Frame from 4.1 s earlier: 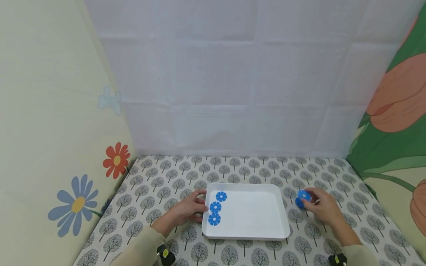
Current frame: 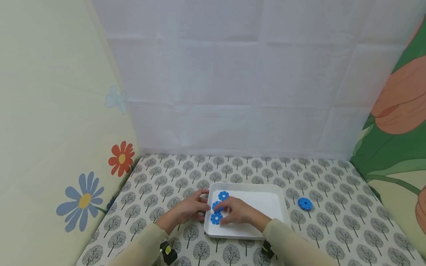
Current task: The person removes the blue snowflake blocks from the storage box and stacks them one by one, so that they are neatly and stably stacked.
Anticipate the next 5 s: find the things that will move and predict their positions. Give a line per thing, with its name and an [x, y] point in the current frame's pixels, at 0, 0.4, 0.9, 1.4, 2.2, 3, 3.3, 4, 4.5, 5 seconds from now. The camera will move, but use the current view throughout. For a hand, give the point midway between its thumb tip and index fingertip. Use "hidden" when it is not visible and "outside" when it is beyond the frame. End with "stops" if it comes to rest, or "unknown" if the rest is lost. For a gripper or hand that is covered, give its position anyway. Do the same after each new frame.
blue snowflake block: [216, 218] [216, 218] [217, 218] [218, 218] [219, 218] [233, 204] [244, 198] [269, 194] [286, 193] [300, 194]
right hand: [203, 216] [202, 217] [202, 218] [202, 218] [203, 218] [219, 203] [228, 198] [254, 194] [270, 192] [284, 193]

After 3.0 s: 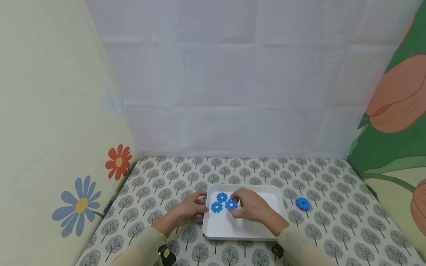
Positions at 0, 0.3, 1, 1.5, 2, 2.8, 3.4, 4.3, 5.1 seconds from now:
blue snowflake block: [231, 205] [242, 199] [267, 195] [284, 193] [297, 194] [305, 200] [303, 202] hidden [303, 202]
right hand: [217, 204] [227, 199] [252, 195] [268, 192] [282, 193] [289, 199] [288, 201] [272, 187] [232, 190]

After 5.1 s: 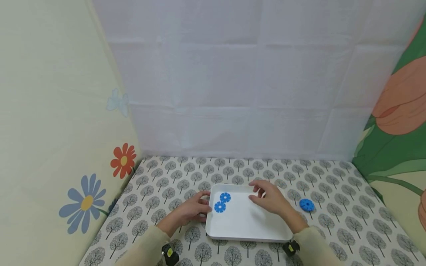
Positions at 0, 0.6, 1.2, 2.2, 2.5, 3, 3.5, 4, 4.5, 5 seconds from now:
blue snowflake block: [220, 207] [220, 207] [220, 207] [220, 207] [219, 207] [226, 203] [238, 200] [252, 197] [268, 194] [282, 195]
right hand: [235, 190] [217, 196] [208, 205] [205, 206] [206, 207] [211, 202] [222, 198] [237, 195] [253, 192] [267, 193]

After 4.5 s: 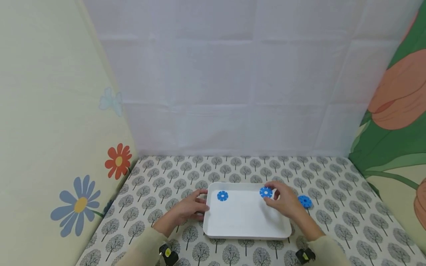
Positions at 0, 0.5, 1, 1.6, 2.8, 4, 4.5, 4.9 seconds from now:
blue snowflake block: [266, 192] [280, 193] [296, 192] [306, 196] [305, 199] hidden [304, 200] [304, 200]
right hand: [250, 191] [265, 191] [280, 189] [290, 193] [289, 198] [256, 181] [238, 184] [225, 186]

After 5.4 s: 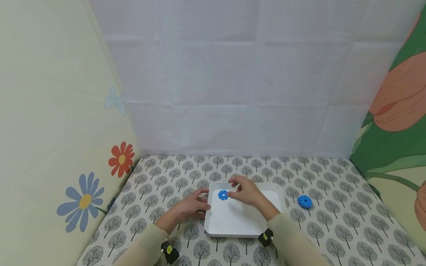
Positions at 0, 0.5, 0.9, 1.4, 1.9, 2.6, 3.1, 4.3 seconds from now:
blue snowflake block: [223, 195] [223, 195] [224, 195] [223, 196] [223, 197] [234, 190] [252, 186] [295, 187]
right hand: [214, 187] [209, 193] [209, 194] [208, 195] [208, 196] [219, 190] [236, 185] [279, 185]

